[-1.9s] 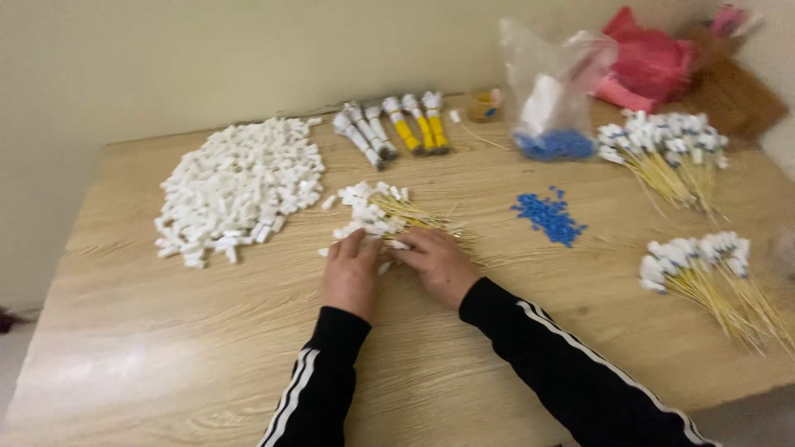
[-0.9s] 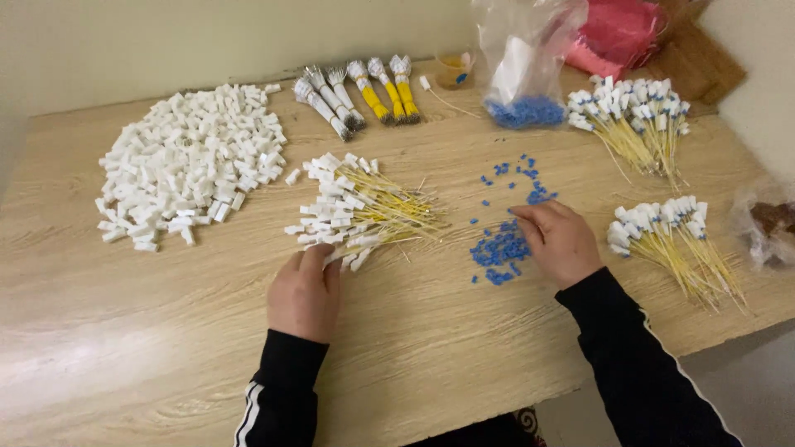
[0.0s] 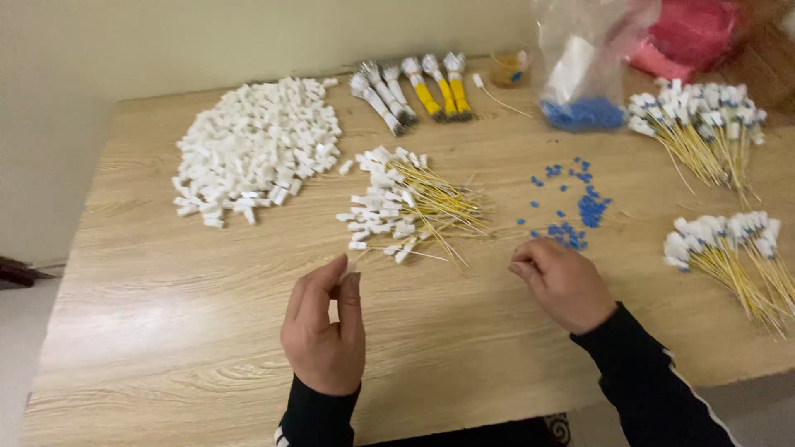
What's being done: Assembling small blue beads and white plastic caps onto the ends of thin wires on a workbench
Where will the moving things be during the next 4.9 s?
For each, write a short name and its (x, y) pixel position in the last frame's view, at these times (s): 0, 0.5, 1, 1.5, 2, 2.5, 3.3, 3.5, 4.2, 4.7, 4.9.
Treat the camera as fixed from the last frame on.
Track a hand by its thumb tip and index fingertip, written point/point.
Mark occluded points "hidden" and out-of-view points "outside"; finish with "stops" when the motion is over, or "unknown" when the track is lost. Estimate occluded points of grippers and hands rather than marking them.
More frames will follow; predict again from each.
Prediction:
white connector with thin wires: (349, 267) (395, 263) (397, 268) (410, 262) (421, 268) (429, 269) (426, 268) (425, 268) (405, 294) (388, 300) (388, 300)
left hand: (348, 276)/(343, 263) (394, 274)/(392, 252) (404, 278)/(399, 266) (413, 277)/(403, 257) (426, 284)/(417, 267) (435, 286)/(428, 269) (421, 283)/(417, 267) (423, 282)/(418, 266) (412, 301)/(414, 290) (405, 205)/(417, 198) (403, 202)/(409, 202)
right hand: (515, 266)/(519, 266) (428, 276)/(425, 262) (434, 264)/(429, 262) (433, 267)/(424, 251) (435, 264)/(430, 255) (443, 264)/(436, 255) (438, 274)/(430, 259) (439, 279)/(429, 260) (524, 223)/(527, 217) (518, 227)/(523, 217) (518, 224)/(523, 221)

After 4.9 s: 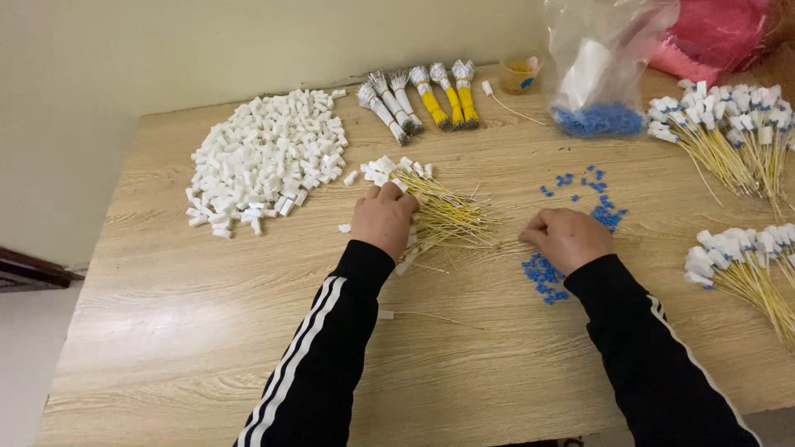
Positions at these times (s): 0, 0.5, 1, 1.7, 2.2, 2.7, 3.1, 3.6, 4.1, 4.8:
white connector with thin wires: hidden (414, 230) (438, 276) (427, 275) (420, 272) (390, 287) (390, 299) (390, 299) hidden hidden
white connector with thin wires: hidden hidden hidden hidden hidden hidden hidden (349, 262) (416, 273) (418, 267)
small blue bead: hidden hidden hidden (434, 267) (426, 266) (409, 284) (397, 297) (397, 297) hidden hidden
left hand: (407, 213)/(413, 213) (399, 232)/(413, 220) (433, 291)/(442, 268) (414, 279)/(430, 265) (404, 276)/(422, 260) (392, 294)/(399, 282) (374, 266)/(369, 248) (355, 269)/(351, 257) (408, 275)/(417, 262) (406, 271)/(415, 257)
right hand: (525, 236)/(532, 233) (471, 249)/(465, 248) (449, 268)/(446, 269) (441, 282)/(434, 269) (435, 287)/(425, 267) (549, 219)/(552, 212) (537, 214)/(543, 215) (480, 258)/(478, 250) (444, 284)/(440, 270) (444, 281)/(437, 270)

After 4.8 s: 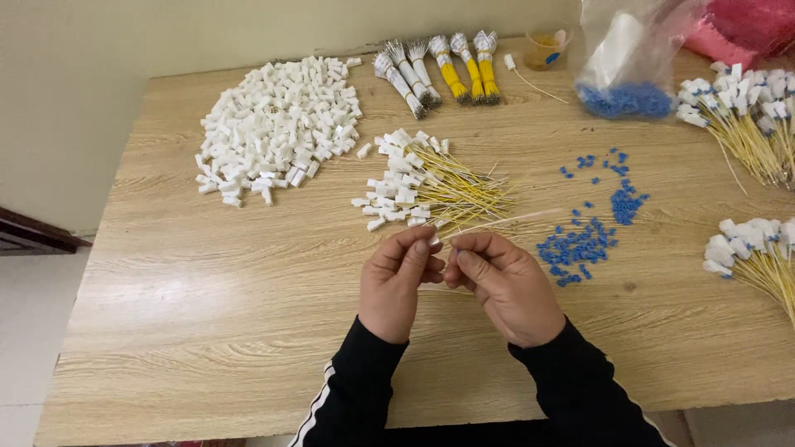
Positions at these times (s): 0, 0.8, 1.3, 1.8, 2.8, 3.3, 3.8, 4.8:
white connector with thin wires: (434, 240) (438, 250) (449, 252) (443, 251) (448, 259) (438, 246) (410, 276) (403, 283)
small blue bead: (456, 252) (464, 253) (462, 243) (464, 244) (447, 244) (439, 243) (429, 257) (409, 283)
left hand: (421, 243)/(431, 230) (437, 255)/(439, 237) (455, 263)/(449, 238) (446, 260)/(442, 239) (452, 266)/(450, 242) (435, 253)/(434, 237) (413, 281)/(417, 269) (420, 216)/(413, 213)
right hand: (460, 254)/(453, 243) (469, 252)/(458, 243) (470, 248)/(467, 239) (466, 250)/(465, 238) (460, 251)/(465, 248) (451, 259)/(445, 238) (568, 208)/(576, 203) (570, 183)/(572, 175)

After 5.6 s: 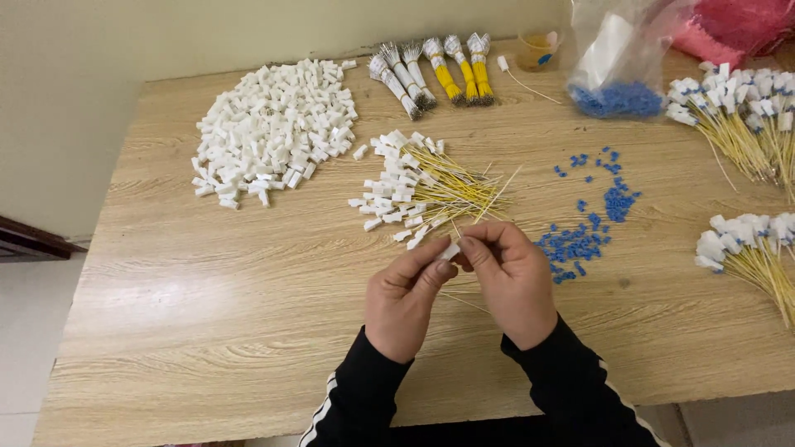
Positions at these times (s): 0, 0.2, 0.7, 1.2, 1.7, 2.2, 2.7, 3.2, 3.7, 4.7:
white connector with thin wires: (448, 252) (453, 255) (445, 253) (412, 257) hidden hidden hidden hidden hidden hidden
white connector with thin wires: hidden hidden hidden hidden hidden (414, 240) (434, 252) (441, 250) (427, 249) hidden
small blue bead: hidden hidden (450, 249) (417, 258) hidden hidden hidden hidden hidden hidden
small blue bead: hidden hidden hidden hidden hidden hidden hidden (447, 245) (431, 246) hidden
left hand: (444, 266)/(445, 243) (450, 266)/(450, 242) (438, 263)/(440, 242) (418, 267)/(419, 248) (420, 252)/(410, 238) (417, 244)/(419, 227) (432, 258)/(424, 229) (433, 258)/(433, 242) (421, 256)/(421, 244) (413, 241)/(405, 228)
right hand: (462, 239)/(462, 234) (465, 242)/(462, 239) (463, 262)/(454, 243) (543, 225)/(542, 213) (548, 221)/(561, 223) (458, 248)/(457, 234) (450, 248)/(449, 239) (454, 252)/(448, 241) (443, 263)/(433, 240) (540, 232)/(544, 227)

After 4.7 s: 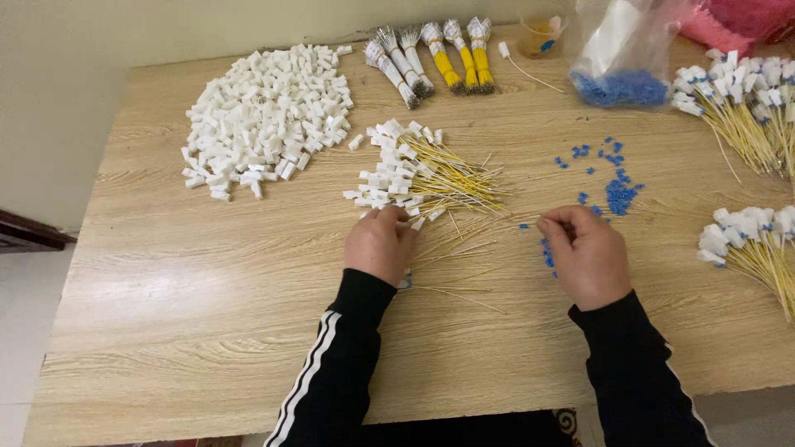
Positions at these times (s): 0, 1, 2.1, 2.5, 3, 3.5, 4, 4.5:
white connector with thin wires: hidden (402, 235) (436, 248) (449, 249) (452, 251) (429, 246) (402, 273) hidden
small blue bead: hidden (466, 246) (462, 243) (461, 242) (446, 242) (433, 242) hidden hidden
left hand: (412, 233)/(404, 220) (411, 239)/(402, 226) (430, 252)/(430, 235) (436, 255)/(447, 241) (446, 259)/(451, 245) (417, 250)/(427, 239) (401, 273)/(402, 261) (421, 245)/(408, 235)
right hand: (543, 224)/(547, 219) (472, 251)/(466, 238) (461, 253)/(460, 243) (465, 247)/(467, 239) (465, 247)/(458, 242) (449, 261)/(438, 237) (523, 230)/(527, 223) (522, 218)/(523, 209)

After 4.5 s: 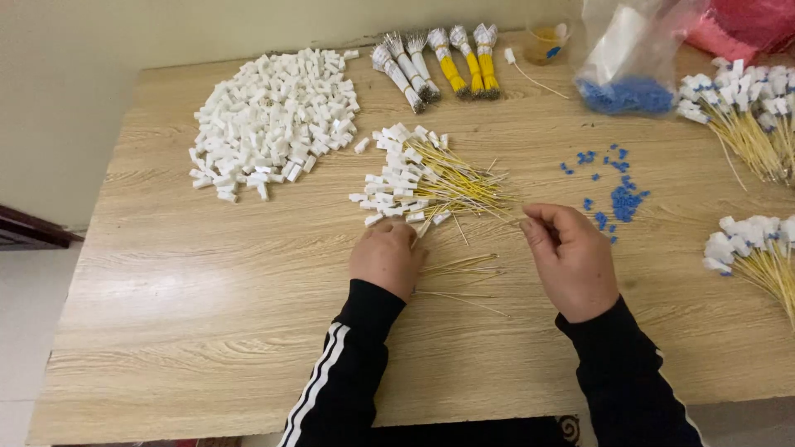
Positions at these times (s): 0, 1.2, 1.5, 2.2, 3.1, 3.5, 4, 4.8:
white connector with thin wires: hidden hidden (430, 231) (455, 256) (414, 257) hidden hidden hidden
white connector with thin wires: hidden hidden hidden (425, 227) (425, 227) (425, 227) (420, 224) (430, 248)
small blue bead: hidden (487, 237) hidden hidden (423, 257) hidden hidden hidden
left hand: (425, 246)/(412, 236) (414, 227)/(415, 218) (433, 238)/(433, 220) (465, 271)/(452, 253) (424, 264)/(421, 245) (422, 254)/(415, 238) (426, 233)/(415, 223) (429, 257)/(425, 235)
right hand: (527, 220)/(528, 211) (484, 245)/(484, 230) (467, 249)/(464, 237) (467, 253)/(462, 240) (523, 236)/(519, 213) (549, 235)/(558, 229) (556, 219)/(563, 216) (457, 241)/(456, 232)

